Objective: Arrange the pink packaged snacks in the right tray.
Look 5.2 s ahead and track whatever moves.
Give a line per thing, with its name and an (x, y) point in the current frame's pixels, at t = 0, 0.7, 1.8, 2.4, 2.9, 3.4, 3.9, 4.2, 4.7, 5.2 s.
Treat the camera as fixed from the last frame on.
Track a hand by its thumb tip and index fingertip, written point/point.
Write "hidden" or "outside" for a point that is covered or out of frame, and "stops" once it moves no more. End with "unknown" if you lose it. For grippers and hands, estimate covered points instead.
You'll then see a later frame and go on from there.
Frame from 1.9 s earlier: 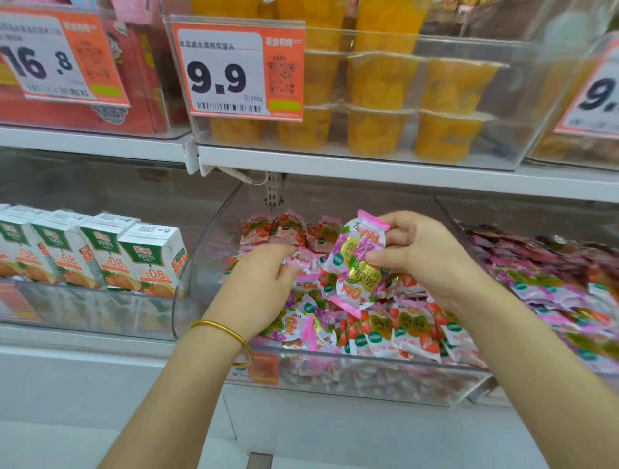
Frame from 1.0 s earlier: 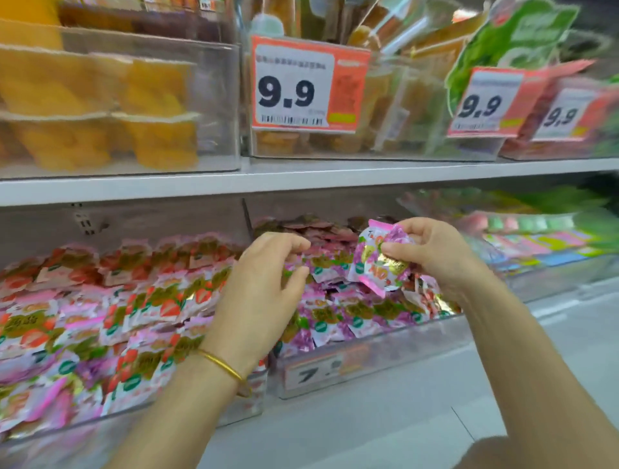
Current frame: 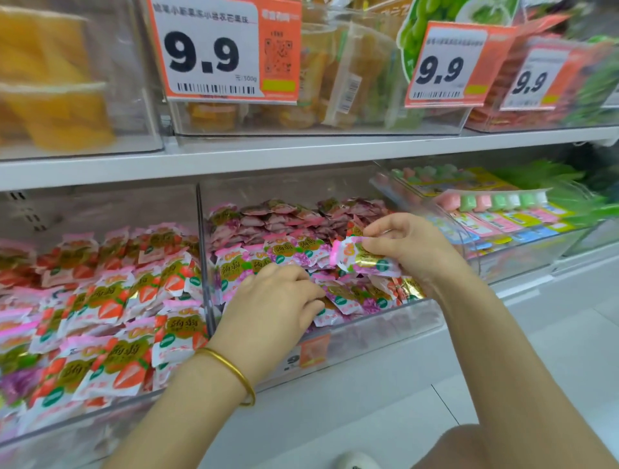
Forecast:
pink grape jelly packet: (366, 257) (343, 281) hidden hidden hidden hidden hidden hidden hidden hidden
pink grape jelly packet: hidden hidden hidden outside outside (78, 262) (370, 251) (374, 266) (339, 195) (355, 217)
pink grape jelly packet: hidden hidden hidden hidden outside (25, 302) (278, 281) (337, 253) hidden hidden
left hand: (325, 291)/(330, 283) (309, 289)/(315, 293) outside/(14, 294) outside outside (13, 288)/(11, 259) (265, 248)/(267, 234) (334, 224)/(329, 212) (304, 245)/(304, 230) (317, 251)/(335, 239)
right hand: (359, 244)/(365, 236) (344, 264)/(343, 263) (96, 300)/(65, 299) outside outside (91, 271)/(81, 248) (359, 242)/(348, 239) (350, 253)/(359, 267) (337, 168)/(337, 174) (356, 209)/(356, 202)

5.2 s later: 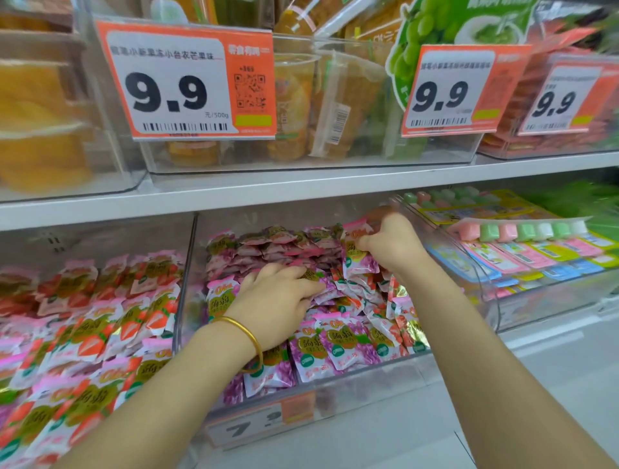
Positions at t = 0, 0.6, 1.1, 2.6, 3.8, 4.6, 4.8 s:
pink grape jelly packet: (358, 248) (319, 280) (302, 333) (309, 337) (309, 337) hidden hidden
pink strawberry jelly packet: hidden hidden hidden (351, 282) (347, 289) (272, 267) (206, 294)
left hand: (312, 287)/(333, 273) (277, 281)/(287, 268) (278, 296)/(286, 275) (299, 299)/(311, 291) (295, 304)/(307, 297) (262, 257)/(273, 258) (227, 280)/(241, 266)
right hand: (359, 239)/(360, 230) (314, 271)/(319, 259) (292, 320)/(300, 303) (367, 285)/(357, 267) (364, 294)/(352, 280) (298, 280)/(272, 260) (260, 333)/(220, 298)

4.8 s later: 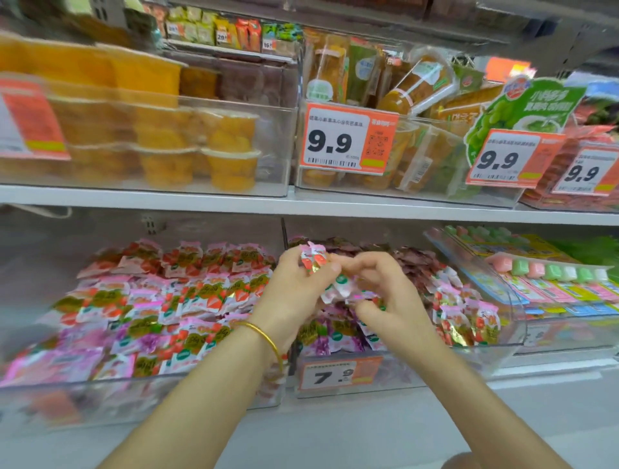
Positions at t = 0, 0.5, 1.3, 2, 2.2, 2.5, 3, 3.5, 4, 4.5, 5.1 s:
pink strawberry jelly packet: (324, 272) (202, 300) (172, 291) (172, 293) (174, 297) (161, 301) hidden hidden hidden hidden hidden
pink grape jelly packet: hidden hidden (151, 337) (151, 337) (151, 337) (151, 337) (155, 328) (134, 304) (113, 280) (85, 305) (10, 288)
pink grape jelly packet: hidden hidden hidden hidden hidden hidden hidden hidden hidden (81, 348) (56, 344)
left hand: (336, 265)/(347, 257) (203, 301)/(182, 251) (67, 288)/(85, 266) (57, 290)/(83, 266) (58, 290)/(84, 266) (48, 292)/(77, 265) (147, 326)/(128, 326) (138, 308)/(112, 298) (109, 290)/(103, 292) (90, 312)/(55, 300) (15, 290)/outside
right hand: (357, 304)/(341, 274) (186, 281)/(184, 276) (148, 285)/(171, 266) (148, 276)/(166, 258) (148, 282)/(168, 261) (135, 300)/(137, 281) (145, 291)/(147, 292) (149, 278)/(150, 281) (155, 271)/(153, 274) (150, 301)/(147, 287) (59, 346)/(92, 309)

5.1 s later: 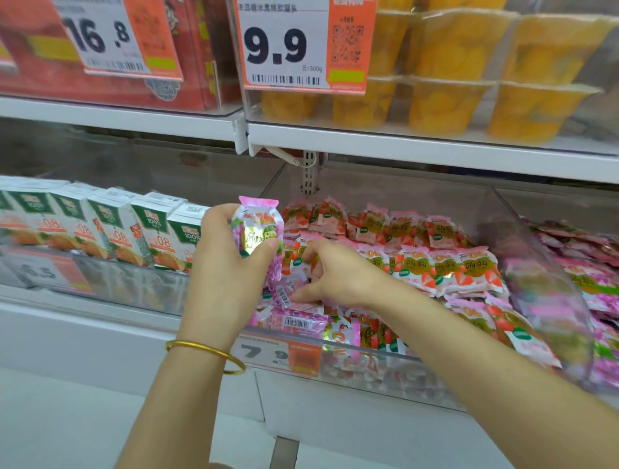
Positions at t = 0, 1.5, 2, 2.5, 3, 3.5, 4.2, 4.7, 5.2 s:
pink grape jelly packet: (257, 232) (589, 254) outside (578, 264) hidden hidden hidden hidden hidden
pink grape jelly packet: (287, 293) outside outside outside hidden hidden hidden hidden hidden
pink grape jelly packet: (300, 324) (300, 324) (300, 324) (300, 324) (300, 324) (300, 324) (324, 273) (363, 258) (395, 240)
pink grape jelly packet: (341, 334) (341, 334) (341, 334) (341, 334) (341, 334) (341, 334) (368, 298) (399, 285) (422, 285)
pink grape jelly packet: hidden hidden hidden hidden hidden hidden (282, 302) (299, 285) (316, 268)
left hand: (273, 236)/(252, 209) (616, 270)/outside (567, 259)/(580, 254) (574, 256)/(587, 250) (482, 231)/(502, 219) (292, 257)/(307, 246) (260, 247)/(291, 234) (298, 294)/(281, 271) (312, 277)/(301, 258)
right hand: (287, 295)/(302, 262) outside outside (593, 245)/(595, 246) (602, 232)/(591, 221) (390, 284)/(378, 279) (332, 271)/(346, 273) (373, 247)/(372, 255) (400, 247)/(398, 246)

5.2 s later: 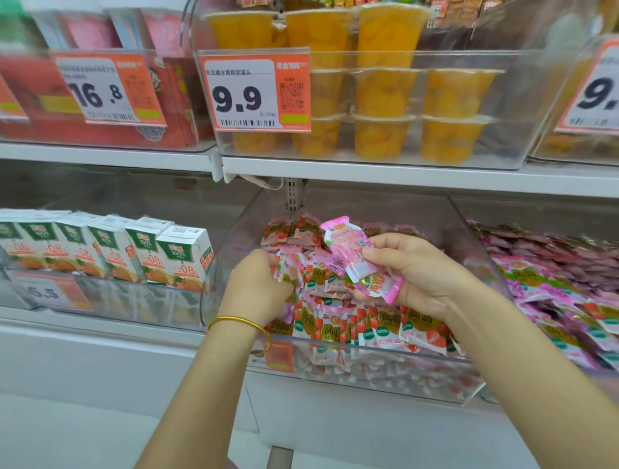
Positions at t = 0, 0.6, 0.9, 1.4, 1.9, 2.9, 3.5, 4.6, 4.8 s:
pink grape jelly packet: (348, 248) (460, 226) (605, 242) (596, 270) outside (600, 294) (535, 274) hidden hidden
pink grape jelly packet: (379, 285) (472, 279) outside outside hidden hidden hidden hidden hidden
pink grape jelly packet: (287, 276) (425, 253) (557, 273) (583, 290) hidden hidden hidden hidden hidden
left hand: (286, 284)/(278, 269) (416, 247)/(434, 237) (504, 262)/(515, 240) (514, 282)/(532, 268) (562, 320)/(553, 319) (506, 269)/(533, 257) (453, 260)/(472, 238) (233, 272)/(263, 248) (240, 268)/(267, 245)
right hand: (357, 254)/(355, 253) (460, 235)/(462, 233) (599, 252)/(606, 250) (596, 269)/(613, 269) outside (587, 280)/(583, 266) (503, 250)/(516, 230) (328, 310)/(294, 327) (317, 311)/(305, 329)

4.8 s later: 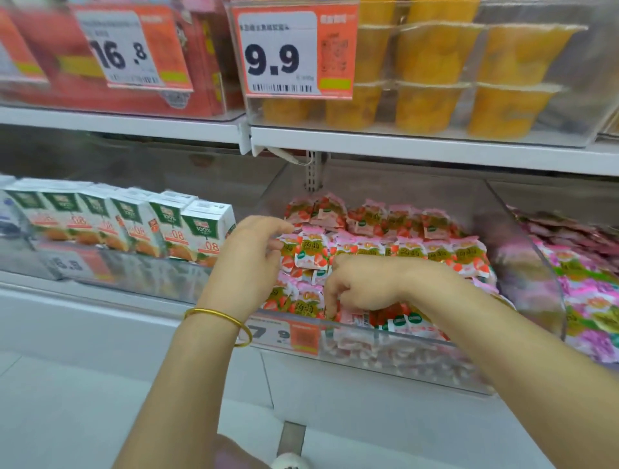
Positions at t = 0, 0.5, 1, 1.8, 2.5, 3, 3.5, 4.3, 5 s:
pink strawberry jelly packet: (352, 314) (351, 292) (341, 305) hidden hidden hidden hidden hidden hidden
pink strawberry jelly packet: hidden hidden hidden outside outside outside outside (349, 237) hidden
left hand: (265, 247)/(293, 224) (274, 242)/(299, 222) (284, 239)/(305, 220) outside outside outside outside (369, 231)/(328, 212) (394, 220)/(389, 216)
right hand: (342, 294)/(329, 312) (340, 277)/(330, 259) (338, 298)/(338, 274) outside outside outside outside outside outside

